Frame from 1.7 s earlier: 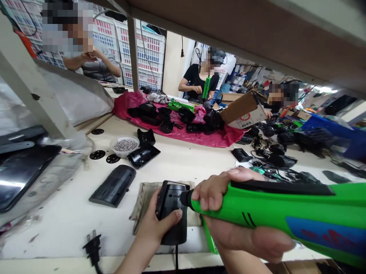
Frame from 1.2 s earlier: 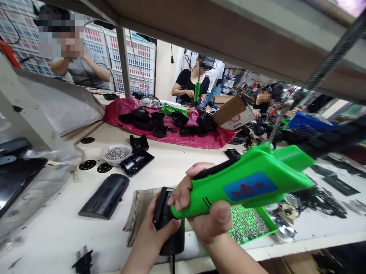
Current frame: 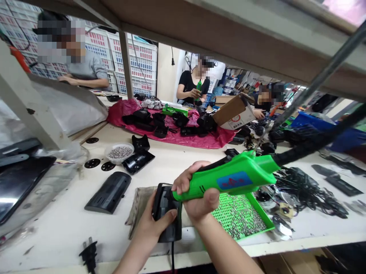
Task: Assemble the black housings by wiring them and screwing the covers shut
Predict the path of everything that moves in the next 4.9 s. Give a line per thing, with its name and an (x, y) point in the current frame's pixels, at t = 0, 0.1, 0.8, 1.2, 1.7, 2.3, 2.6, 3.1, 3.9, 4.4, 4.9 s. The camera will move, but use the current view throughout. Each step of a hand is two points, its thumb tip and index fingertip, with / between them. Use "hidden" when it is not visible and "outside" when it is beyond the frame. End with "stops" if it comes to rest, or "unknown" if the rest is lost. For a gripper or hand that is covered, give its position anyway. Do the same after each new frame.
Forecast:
green electric screwdriver: (226, 180) (232, 184) (227, 184) (217, 182) (278, 206) (268, 220) (249, 220) (257, 226) (282, 199) (187, 134) (187, 134)
black housing base with motor and wiring: (168, 218) (169, 219) (167, 218) (167, 218) (161, 209) (163, 208) (164, 209) (160, 211) (154, 213) (154, 208) (152, 211)
black housing cover with bracket: (168, 212) (169, 212) (168, 211) (167, 212) (161, 203) (163, 201) (165, 202) (160, 205) (155, 206) (163, 201) (168, 186)
black power cord with plug: (173, 259) (173, 259) (173, 259) (173, 259) (181, 255) (177, 256) (178, 260) (175, 262) (176, 260) (175, 259) (165, 256)
left hand: (174, 205)/(162, 189) (174, 206)/(162, 189) (172, 203)/(163, 190) (171, 203)/(161, 191) (165, 196)/(153, 185) (168, 196)/(155, 183) (169, 196)/(154, 183) (165, 200)/(155, 187) (155, 202)/(151, 192) (145, 193)/(157, 188) (136, 194)/(155, 189)
right hand: (218, 193)/(197, 173) (221, 201)/(198, 176) (209, 196)/(190, 173) (201, 195)/(184, 168) (262, 229)/(224, 186) (292, 251)/(231, 191) (229, 258)/(195, 203) (256, 242)/(203, 197) (265, 210)/(229, 176) (160, 222)/(176, 180) unknown

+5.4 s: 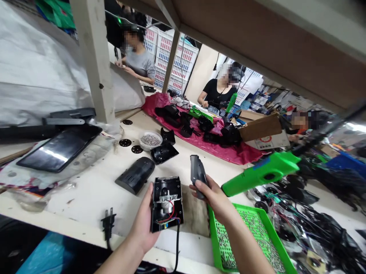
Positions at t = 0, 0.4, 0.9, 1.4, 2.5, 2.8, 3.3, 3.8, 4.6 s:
black housing base with motor and wiring: (167, 204) (167, 201) (168, 201) (167, 203) (172, 203) (173, 204) (172, 207) (172, 209) (175, 200)
black power cord with plug: (177, 259) (176, 259) (177, 258) (176, 260) (177, 264) (177, 263) (177, 262) (177, 263) outside
left hand: (156, 183)/(171, 182) (158, 183)/(173, 184) (158, 183)/(175, 187) (159, 185)/(174, 185) (162, 185)/(176, 188) (163, 185)/(176, 187) (165, 187)/(176, 187) (166, 188)/(176, 188) (168, 215)/(168, 196)
right hand: (195, 180)/(193, 175) (188, 184)/(200, 167) (188, 183)/(201, 167) (191, 218)/(188, 218) (184, 237)/(187, 220) (183, 237)/(186, 220) (186, 236)/(187, 222) (200, 221)/(194, 212) (183, 231)/(182, 211)

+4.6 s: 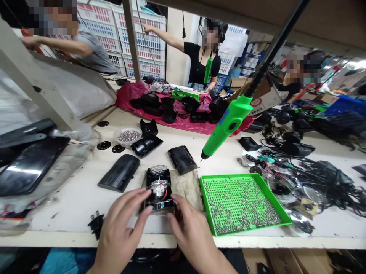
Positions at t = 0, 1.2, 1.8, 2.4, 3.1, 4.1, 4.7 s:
black power cord with plug: (157, 257) (178, 248) (177, 224) (167, 234) (171, 242) (171, 238) (177, 235)
left hand: (152, 204)/(148, 187) (154, 212)/(159, 200) (162, 206)/(160, 205) (160, 205)/(159, 205) (162, 204)/(160, 204) (159, 206)/(160, 205) (156, 205)/(159, 199)
right hand: (173, 213)/(170, 196) (173, 208)/(169, 193) (171, 221)/(178, 189) (176, 186)/(175, 191) (184, 200)/(176, 195) (176, 207)/(170, 202) (171, 181)/(173, 182)

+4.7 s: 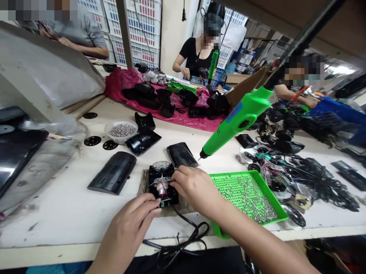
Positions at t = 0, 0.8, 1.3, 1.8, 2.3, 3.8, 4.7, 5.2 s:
black housing base with motor and wiring: (162, 183) (164, 185) (165, 185) (152, 188) (155, 187) (160, 192) (157, 193) (156, 191)
black housing cover with bracket: (182, 155) (182, 155) (182, 155) (180, 155) (180, 156) (192, 174) stops
left hand: (158, 209)/(161, 202) (146, 218)/(152, 201) (148, 187)/(148, 178) (136, 183)/(142, 171) (139, 185)/(147, 171) (137, 186)/(152, 174) (139, 188)/(149, 177) (136, 189)/(149, 176)
right hand: (173, 181)/(175, 183) (185, 181)/(180, 177) (183, 187)/(175, 184) (178, 175)/(175, 161) (182, 171)/(186, 150) (193, 198)/(204, 168) stops

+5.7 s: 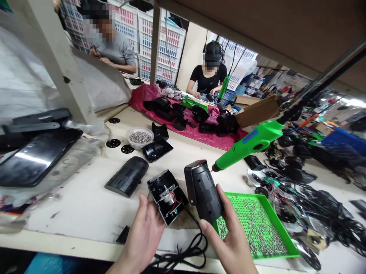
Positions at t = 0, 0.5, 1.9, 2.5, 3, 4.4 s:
black housing base with motor and wiring: (168, 196) (168, 204) (172, 203) (171, 199) (166, 195) (167, 197)
black housing cover with bracket: (204, 191) (179, 198) (175, 193) (179, 186) (191, 181) (185, 173)
black power cord with plug: (188, 253) (180, 257) (173, 265) (181, 260) (183, 256) (185, 257)
left hand: (145, 190)/(164, 181) (144, 193)/(165, 183) (185, 195)/(171, 182) (164, 182)/(173, 178) (153, 182)/(167, 181) (154, 184)/(160, 181)
right hand: (204, 217)/(218, 188) (183, 229)/(197, 193) (178, 225)/(192, 194) (184, 216)/(196, 186) (196, 207)/(206, 182) (188, 187)/(198, 169)

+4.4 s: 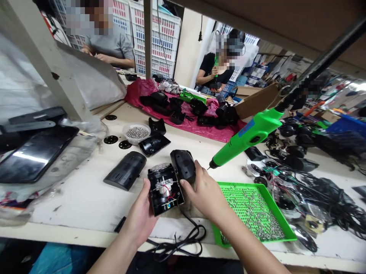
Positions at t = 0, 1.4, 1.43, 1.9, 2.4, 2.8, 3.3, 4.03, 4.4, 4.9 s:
black housing cover with bracket: (184, 167) (178, 165) (178, 165) (178, 165) (178, 165) (179, 165) (187, 160) (177, 185) (180, 187) (178, 179)
black power cord with plug: (183, 244) hidden hidden hidden (164, 250) (181, 242) (182, 242) (169, 246) stops

